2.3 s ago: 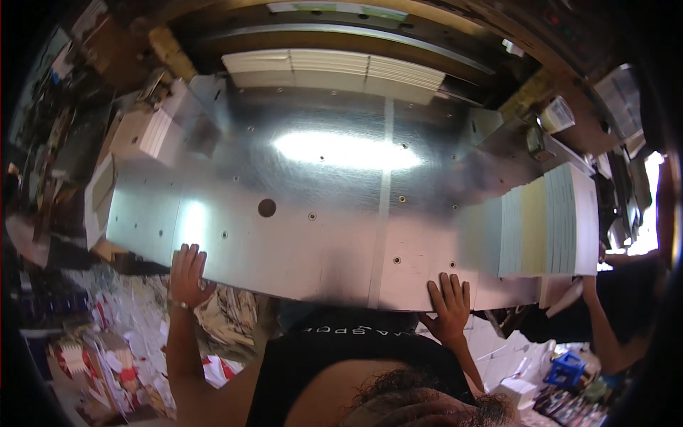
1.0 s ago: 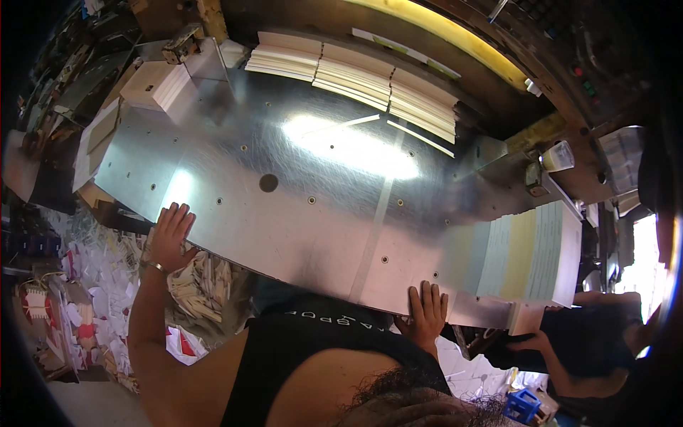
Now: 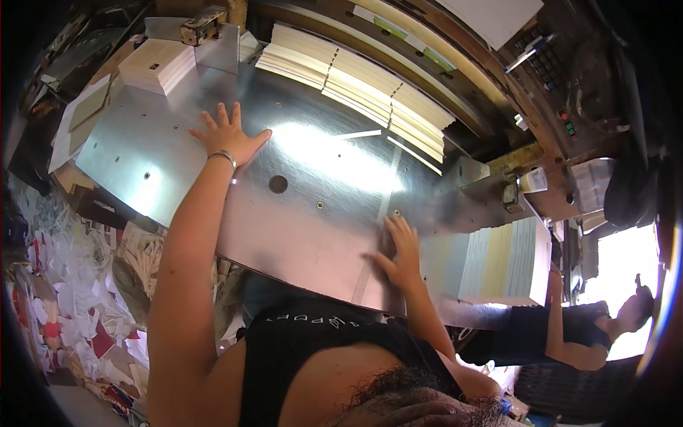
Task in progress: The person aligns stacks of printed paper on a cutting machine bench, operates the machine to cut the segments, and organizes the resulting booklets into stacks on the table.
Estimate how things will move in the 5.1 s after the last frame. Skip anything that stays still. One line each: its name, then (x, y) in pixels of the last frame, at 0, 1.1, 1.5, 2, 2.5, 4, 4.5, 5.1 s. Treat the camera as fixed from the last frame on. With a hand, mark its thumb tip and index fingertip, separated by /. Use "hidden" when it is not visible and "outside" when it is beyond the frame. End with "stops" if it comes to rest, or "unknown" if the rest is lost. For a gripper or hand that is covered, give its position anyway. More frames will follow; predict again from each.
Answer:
bunch of cream paper offcut strips: (357, 96) (253, 113) (343, 96) (314, 141) (378, 219) stops
left hand: (267, 131)/(232, 101) (252, 110)/(219, 92) unknown
right hand: (368, 254)/(388, 217) (254, 123)/(274, 104) (336, 109)/(358, 73) (292, 147)/(310, 118) (354, 123)/(366, 93) (399, 140)/(420, 112) (397, 144)/(412, 124) (375, 249)/(397, 199)

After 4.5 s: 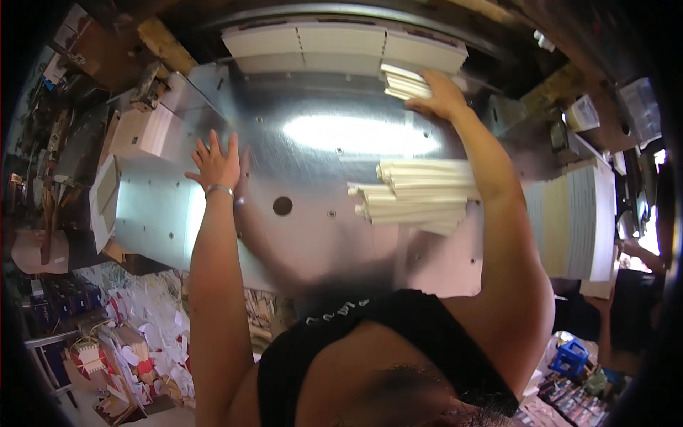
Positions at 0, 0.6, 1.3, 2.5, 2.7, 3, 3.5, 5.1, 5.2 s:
bunch of cream paper offcut strips: (416, 192) (409, 192) (246, 296) (223, 298) stops
left hand: (234, 135)/(209, 130) (248, 161)/(232, 144) (248, 296)/(256, 272) (239, 210)/(198, 203) (245, 206)/(205, 200) (242, 227)/(205, 213) (232, 233)/(199, 217) (244, 213)/(210, 204) (241, 218)/(210, 209)
right hand: (410, 102)/(421, 73) (413, 234)/(421, 173) (286, 329)/(232, 298) (315, 214)/(313, 188) (307, 208)/(306, 184) (336, 193)/(345, 186) (338, 184)/(348, 181) (462, 40)/(457, 44) (449, 36)/(451, 43)

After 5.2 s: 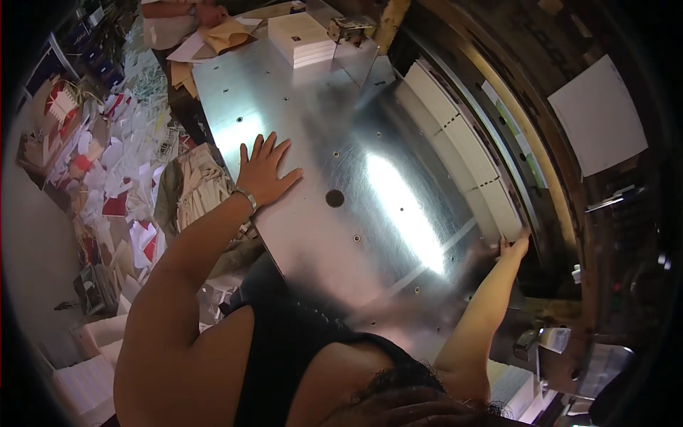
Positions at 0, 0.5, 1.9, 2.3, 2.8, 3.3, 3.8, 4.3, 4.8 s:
small stack of white books: (504, 209) (498, 250) (432, 314) (431, 304) (332, 289) (328, 292) (379, 294) (380, 304) (375, 229)
left hand: (297, 170)/(286, 139) (303, 163)/(292, 136) (366, 355)/(399, 321) (341, 293)/(353, 281) (244, 217)/(269, 236) (273, 268)/(285, 228) (330, 279)/(340, 269) (334, 290)/(363, 245) (342, 177)/(351, 187)
right hand: (526, 221)/(521, 226) (501, 277)/(501, 277) (468, 332)/(505, 306) (457, 324)/(455, 314) (368, 276)/(367, 252) (365, 315)/(384, 279) (373, 329)/(427, 320) (379, 340)/(425, 328) (413, 282)/(410, 254)

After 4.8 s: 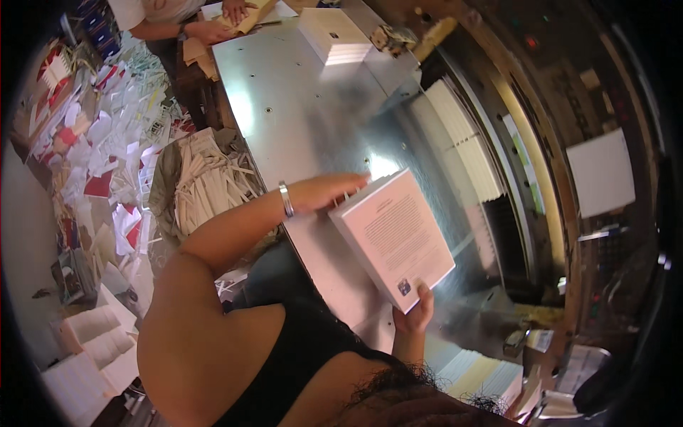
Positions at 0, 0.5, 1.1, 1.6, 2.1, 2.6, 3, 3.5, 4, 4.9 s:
small stack of white books: (395, 237) (331, 14) (341, 3) (342, 13) (334, 14) stops
small stack of white books: (480, 169) (480, 169) (480, 169) (480, 169) (480, 169) (480, 169) (480, 169) (480, 181) (487, 185) (428, 291)
left hand: (363, 185)/(367, 194) (324, 104)/(303, 81) unknown
right hand: (424, 286)/(418, 260) (378, 34)/(359, 32) (360, 5)/(356, 12) (375, 12)/(363, 9) (334, 138)/(363, 106) (325, 137)/(352, 105) (442, 157)/(460, 158) (502, 199)/(491, 202) (509, 200)/(500, 197) (454, 335)/(447, 323)

